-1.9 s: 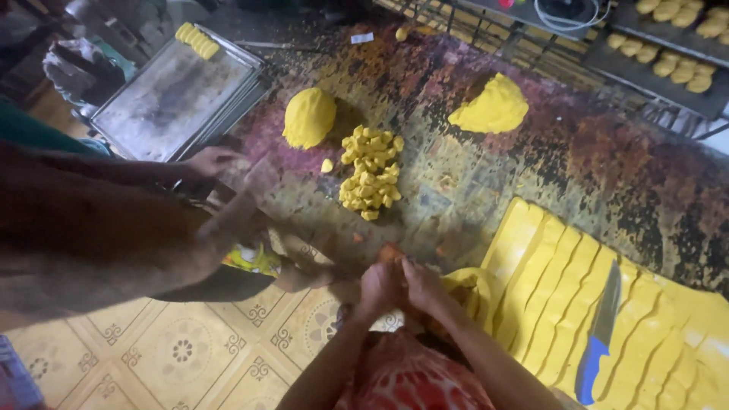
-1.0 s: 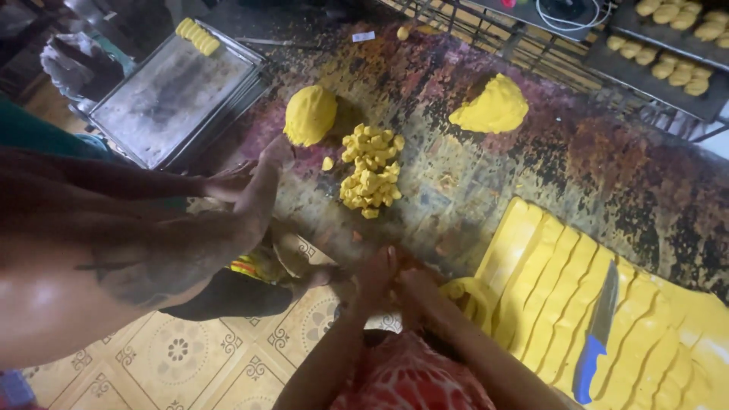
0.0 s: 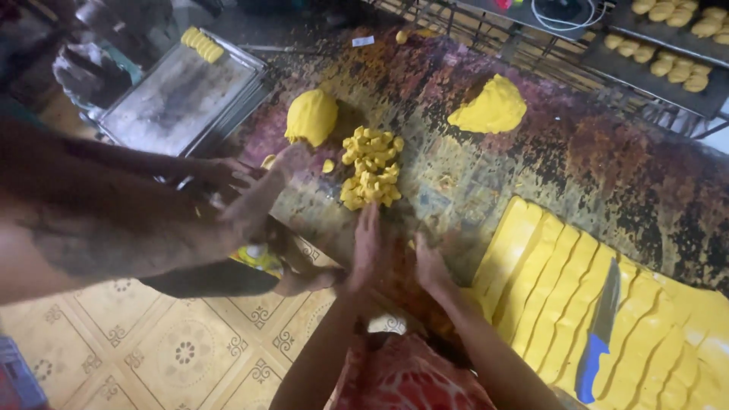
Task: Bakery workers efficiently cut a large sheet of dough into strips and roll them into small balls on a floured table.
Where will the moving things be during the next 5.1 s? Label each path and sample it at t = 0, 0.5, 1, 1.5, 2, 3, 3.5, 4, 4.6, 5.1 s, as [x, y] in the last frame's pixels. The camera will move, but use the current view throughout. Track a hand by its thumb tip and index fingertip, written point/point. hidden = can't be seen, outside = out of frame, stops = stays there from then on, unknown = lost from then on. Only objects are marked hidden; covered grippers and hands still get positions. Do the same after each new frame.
yellow dough strip: [472, 302] [468, 297] [471, 305] [420, 238] hidden hidden hidden hidden hidden hidden
left hand: [394, 231]/[376, 206] [403, 252]/[394, 254] [404, 266]/[399, 273] [402, 243]/[394, 218] [403, 246]/[395, 256] [409, 243]/[401, 250] [417, 269]/[410, 272] [417, 257]/[407, 241] [409, 251]/[394, 226] [420, 278]/[425, 286]
right hand: [406, 254]/[407, 250] [414, 284]/[411, 281] [424, 285]/[413, 261] [412, 260]/[415, 251] [411, 287]/[401, 284] [403, 289]/[408, 292] [404, 284]/[410, 281] [422, 252]/[425, 246] [403, 295]/[410, 295] [421, 290]/[418, 275]

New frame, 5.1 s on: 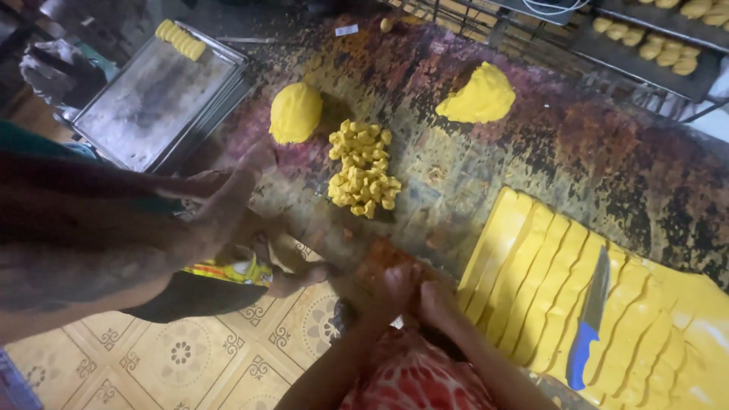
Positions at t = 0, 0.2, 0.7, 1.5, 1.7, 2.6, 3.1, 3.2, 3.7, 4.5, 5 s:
yellow dough strip: [513, 268] [513, 268] [513, 268] [513, 268] [513, 268] [513, 268] [513, 268] [518, 268] [434, 285] [426, 280] [466, 272]
left hand: [412, 277]/[417, 285] [402, 264]/[403, 249] [403, 260]/[401, 277] [407, 275]/[405, 277] [396, 274]/[394, 270] [371, 221]/[361, 199] [543, 224]/[542, 202] [555, 221]/[553, 207] [392, 261]/[388, 243] [365, 270]/[362, 273] [375, 273]/[374, 287]
right hand: [412, 290]/[410, 275] [408, 297]/[407, 298] [403, 299]/[401, 268] [409, 294]/[402, 276] [409, 282]/[406, 277] [441, 290]/[445, 278] [567, 249]/[575, 227] [573, 232]/[583, 210] [514, 302]/[532, 287] [476, 297]/[481, 272] [382, 297]/[381, 264]

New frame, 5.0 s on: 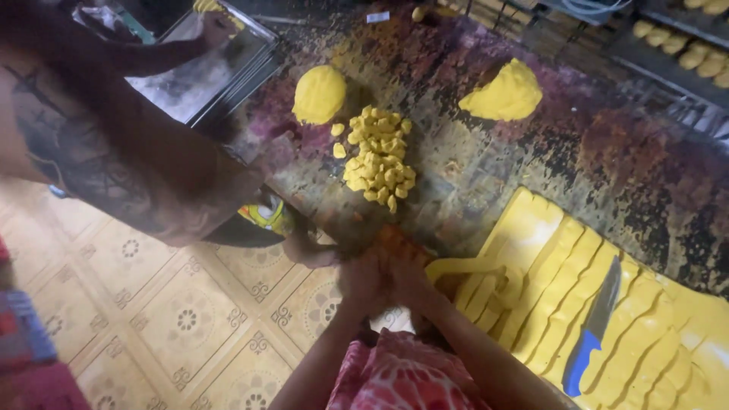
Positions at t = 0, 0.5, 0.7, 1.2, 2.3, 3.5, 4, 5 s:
left hand: [379, 256]/[377, 269] [376, 258]/[374, 244] [375, 270]/[365, 276] [383, 230]/[365, 207] [390, 257]/[387, 262] [408, 261]/[396, 248] [392, 254]/[377, 259] [376, 249]/[367, 231]
right hand: [384, 281]/[386, 250] [378, 273]/[377, 237] [371, 290]/[369, 270] [391, 256]/[394, 255] [404, 271]/[400, 263] [400, 268]/[401, 245] [383, 282]/[381, 271] [401, 263]/[397, 242]

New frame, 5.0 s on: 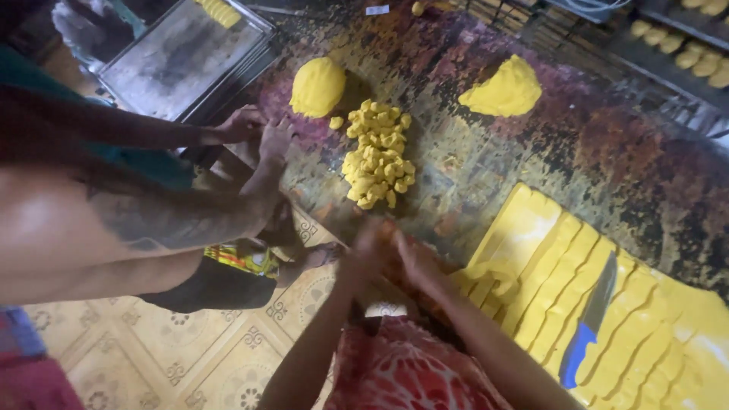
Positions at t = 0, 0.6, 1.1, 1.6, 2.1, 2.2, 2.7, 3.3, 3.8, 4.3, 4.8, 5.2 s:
yellow dough strip: [478, 273] [475, 284] [471, 283] [475, 283] [474, 284] [474, 279] [474, 288] [477, 288] [481, 292] [484, 298] [483, 298] [453, 286]
left hand: [380, 246]/[371, 228] [371, 221]/[354, 194] [391, 241]/[378, 252] [397, 264]/[397, 268] [395, 241]/[376, 216] [410, 275]/[395, 248] [379, 220]/[370, 214] [400, 246]/[396, 253] [427, 264]/[415, 267] [401, 229]/[386, 206] [415, 246]/[417, 245] [408, 255]/[405, 236]
right hand: [404, 260]/[399, 239] [383, 244]/[382, 241] [389, 277]/[385, 269] [397, 275]/[401, 248] [386, 246]/[392, 225] [397, 273]/[394, 246] [379, 278]/[387, 274] [401, 283]/[409, 278] [425, 273]/[419, 260] [417, 270]/[408, 253] [418, 278]/[416, 253] [409, 261]/[402, 246]

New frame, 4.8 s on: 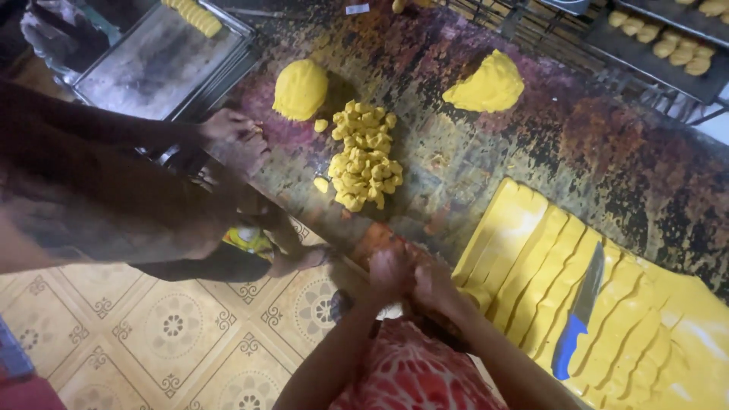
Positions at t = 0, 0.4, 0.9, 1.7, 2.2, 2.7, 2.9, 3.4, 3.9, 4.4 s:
yellow dough strip: [474, 298] [444, 288] [406, 275] [402, 271] hidden hidden hidden hidden hidden hidden
left hand: [405, 249]/[406, 248] [398, 259]/[394, 239] [396, 238]/[387, 251] [398, 236]/[389, 250] [411, 262]/[407, 268] [395, 222]/[385, 209] [407, 256]/[400, 244] [396, 228]/[389, 239] [411, 286]/[414, 272] [404, 232]/[399, 216]
right hand: [409, 281]/[406, 256] [398, 266]/[391, 251] [408, 278]/[401, 284] [400, 281]/[403, 277] [415, 289]/[407, 262] [387, 269]/[400, 257] [419, 280]/[409, 257] [391, 283]/[393, 271] [405, 299]/[411, 278] [438, 286]/[445, 280]

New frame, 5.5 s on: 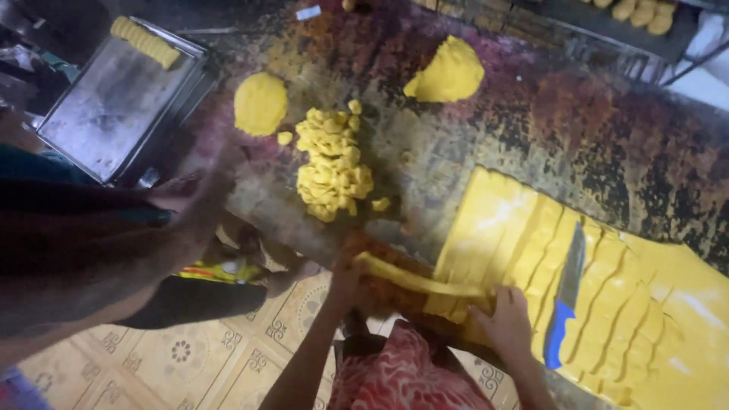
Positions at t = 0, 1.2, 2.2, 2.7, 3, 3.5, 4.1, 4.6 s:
yellow dough strip: [419, 282] [453, 274] [456, 270] [461, 270] [456, 272] [460, 273] [467, 268] [449, 270]
left hand: [368, 265]/[366, 248] [371, 283]/[363, 294] [361, 268]/[360, 287] [374, 287]/[370, 281] [368, 274]/[361, 288] [383, 292]/[373, 280] [380, 271]/[363, 256] [352, 244]/[345, 251]
right hand: [471, 304]/[493, 289] [374, 297]/[379, 293] [380, 299]/[383, 298] [388, 294]/[371, 269] [380, 304]/[378, 294] [386, 295]/[373, 277] [391, 276]/[378, 252] [363, 303]/[367, 290]

